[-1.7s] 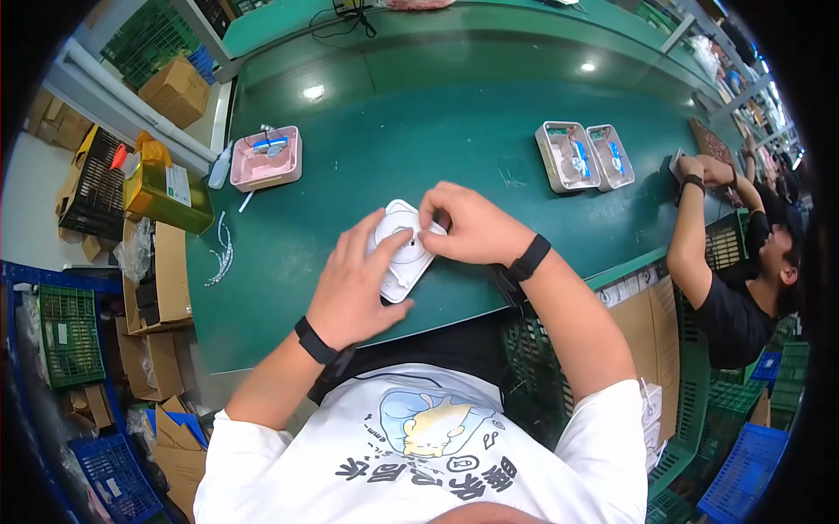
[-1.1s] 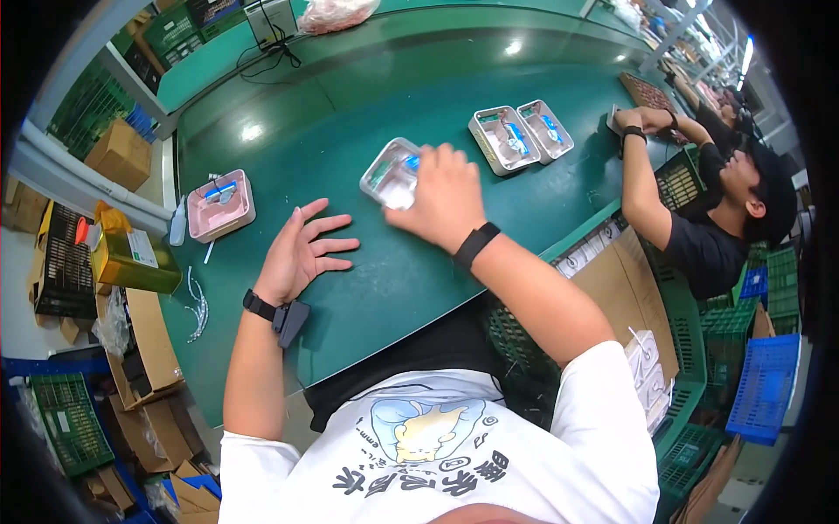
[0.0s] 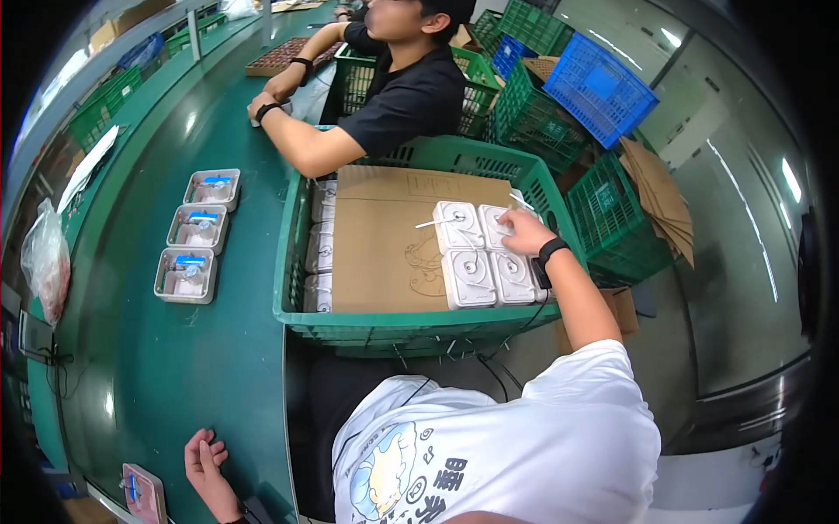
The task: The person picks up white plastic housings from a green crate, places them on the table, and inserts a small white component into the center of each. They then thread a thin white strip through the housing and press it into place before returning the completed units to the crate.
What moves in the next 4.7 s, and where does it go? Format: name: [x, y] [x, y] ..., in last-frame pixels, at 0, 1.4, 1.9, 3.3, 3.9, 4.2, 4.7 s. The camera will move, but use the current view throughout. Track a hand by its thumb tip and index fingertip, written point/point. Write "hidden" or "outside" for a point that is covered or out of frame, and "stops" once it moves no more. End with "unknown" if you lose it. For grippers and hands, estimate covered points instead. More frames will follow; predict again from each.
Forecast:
white plastic housing: [469, 276] hidden hidden [355, 211] [215, 391] [223, 389] [224, 387]
white plastic housing: [499, 227] [233, 374] [208, 442] [211, 456] [204, 480] [220, 480] [220, 480]
white plastic housing: [458, 225] [205, 412] [215, 478] [203, 505] [220, 522] stops
left hand: [197, 442]/[201, 433] [166, 448]/[172, 432] [172, 470]/[175, 467] [248, 483]/[196, 454] [230, 479]/[191, 469] [189, 403]/[169, 394] [190, 396]/[185, 381]
right hand: [503, 231]/[504, 224] [217, 417]/[214, 397] [264, 374]/[250, 355] [372, 252]/[353, 174] [196, 404]/[176, 370] [189, 392]/[179, 376] [194, 379]/[188, 368]

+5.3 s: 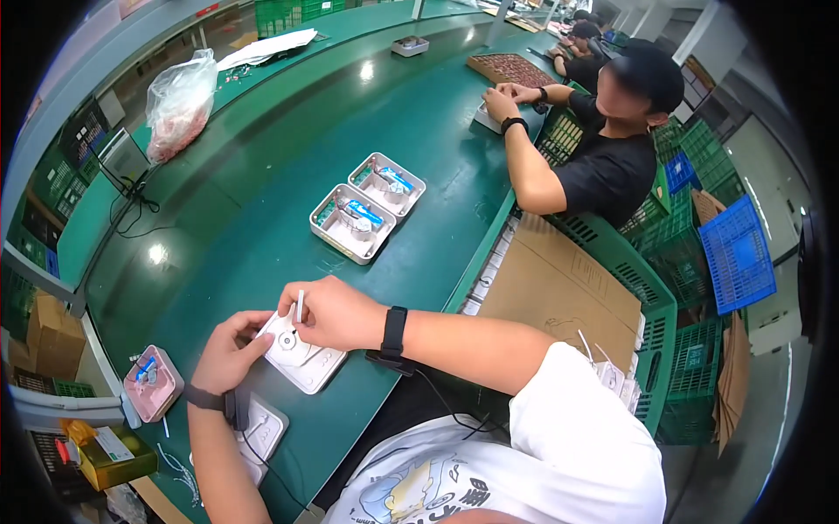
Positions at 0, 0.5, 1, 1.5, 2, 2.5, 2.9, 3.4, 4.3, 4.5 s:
right hand: [298, 331]/[290, 318] [299, 327]/[291, 320] [300, 329]/[294, 324] [298, 329]/[295, 323] [296, 331]/[291, 325] [296, 329]/[291, 323] [300, 324]/[288, 304] [300, 330]/[287, 315] [306, 334]/[288, 333] [300, 347]/[295, 341]

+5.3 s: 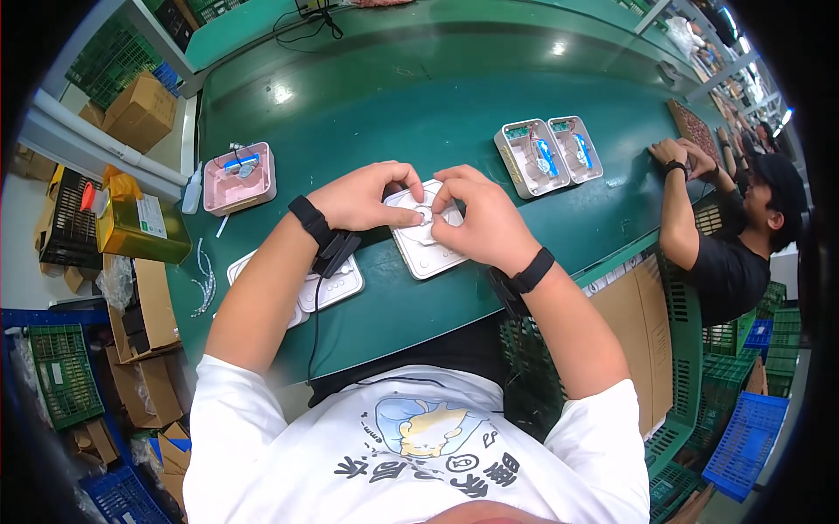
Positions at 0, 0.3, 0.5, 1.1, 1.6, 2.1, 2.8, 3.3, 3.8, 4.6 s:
white plastic housing: [427, 232] [427, 230] [432, 233] [411, 229] [417, 235] [414, 232] [404, 228] [419, 228] [411, 206] [506, 145]
left hand: [421, 222]/[420, 202] [426, 224]/[414, 197] [429, 224]/[413, 196] [417, 216]/[416, 198] [418, 226]/[410, 224] [416, 228]/[408, 223] [412, 223]/[415, 193] [414, 244]/[430, 186] [398, 141]/[430, 167] [401, 147]/[403, 153]
right hand: [439, 222]/[442, 212] [440, 221]/[442, 210] [442, 220]/[443, 210] [436, 224]/[457, 211] [437, 203]/[447, 211] [434, 210]/[447, 214] [433, 211]/[445, 215] [437, 189]/[444, 184] [413, 244]/[418, 154] [488, 155]/[517, 124]

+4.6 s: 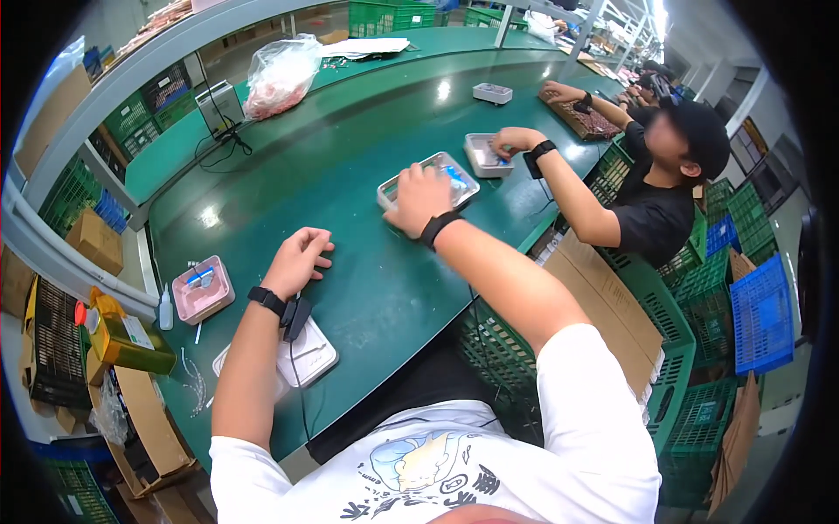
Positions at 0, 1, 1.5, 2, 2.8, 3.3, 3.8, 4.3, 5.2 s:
white plastic housing: [406, 196] [504, 163] stops
white plastic housing: [304, 352] [350, 291] [356, 296] [355, 299] stops
left hand: [324, 228]/[328, 234] [330, 253]/[331, 253] [346, 265]/[350, 258] [339, 266]/[343, 261] [338, 268]/[338, 264] stops
right hand: [397, 211]/[411, 177] [369, 257]/[375, 228] [357, 281]/[354, 265] [354, 278]/[354, 268] [351, 281]/[351, 272] [353, 278]/[355, 268] [352, 281]/[351, 268] [352, 282]/[348, 273] [356, 284]/[350, 282]

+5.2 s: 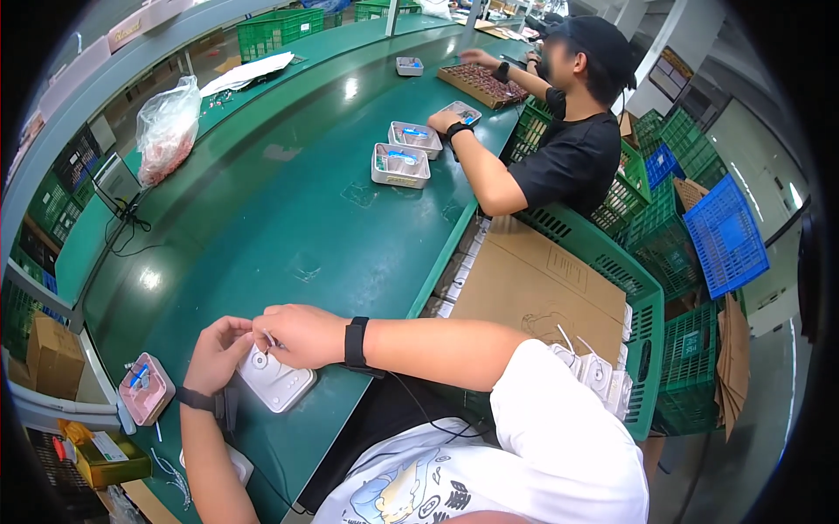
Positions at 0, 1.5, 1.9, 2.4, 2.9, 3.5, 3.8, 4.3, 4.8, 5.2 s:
left hand: [251, 337]/[252, 328] [248, 338]/[248, 332] [245, 340]/[245, 334] [243, 346]/[243, 334] [241, 346]/[242, 334] [244, 342]/[244, 332] [241, 343]/[239, 339] [250, 341]/[250, 337] [262, 334]/[263, 326] [262, 332]/[260, 322]
right hand: [277, 349]/[269, 348] [267, 350]/[259, 343] [269, 350]/[256, 340] [266, 356]/[248, 344] [269, 360]/[250, 350] [264, 352]/[249, 342] [262, 354]/[246, 343] [271, 357]/[252, 345] [274, 347]/[267, 334] [275, 350]/[268, 338]

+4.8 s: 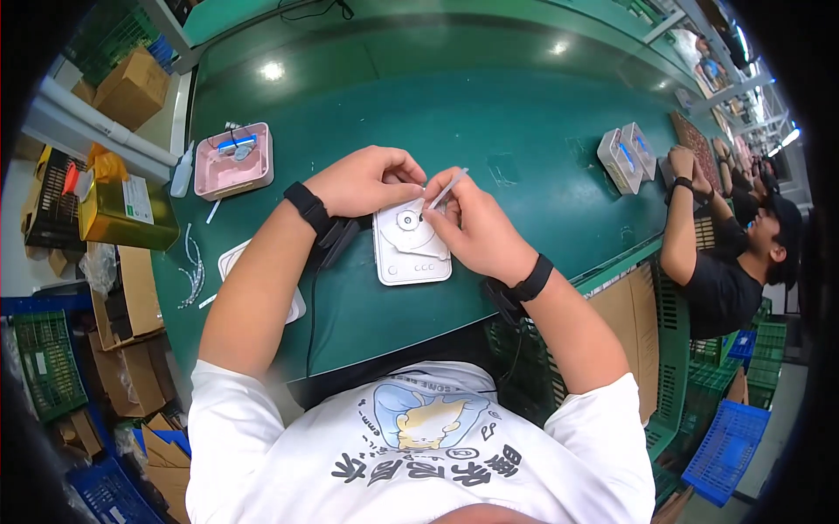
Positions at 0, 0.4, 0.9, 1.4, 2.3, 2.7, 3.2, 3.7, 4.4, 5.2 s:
white plastic housing: [412, 238] [413, 237] [416, 234] [416, 237] [392, 241] [401, 244] [413, 234] [407, 239] [412, 235] [391, 239]
left hand: [418, 192]/[418, 185] [418, 190]/[417, 179] [411, 188]/[410, 174] [410, 190]/[409, 178] [383, 187]/[390, 177] [398, 192]/[404, 183] [397, 206]/[388, 199] [387, 209]/[373, 217] [381, 236]/[377, 230] [389, 284]/[375, 218]
right hand: [425, 215]/[429, 198] [426, 219]/[430, 203] [430, 221]/[436, 205] [428, 213]/[434, 199] [409, 220]/[407, 211] [411, 208]/[416, 188] [429, 216]/[424, 201] [432, 224]/[410, 213] [422, 217]/[400, 208] [389, 248]/[403, 239]

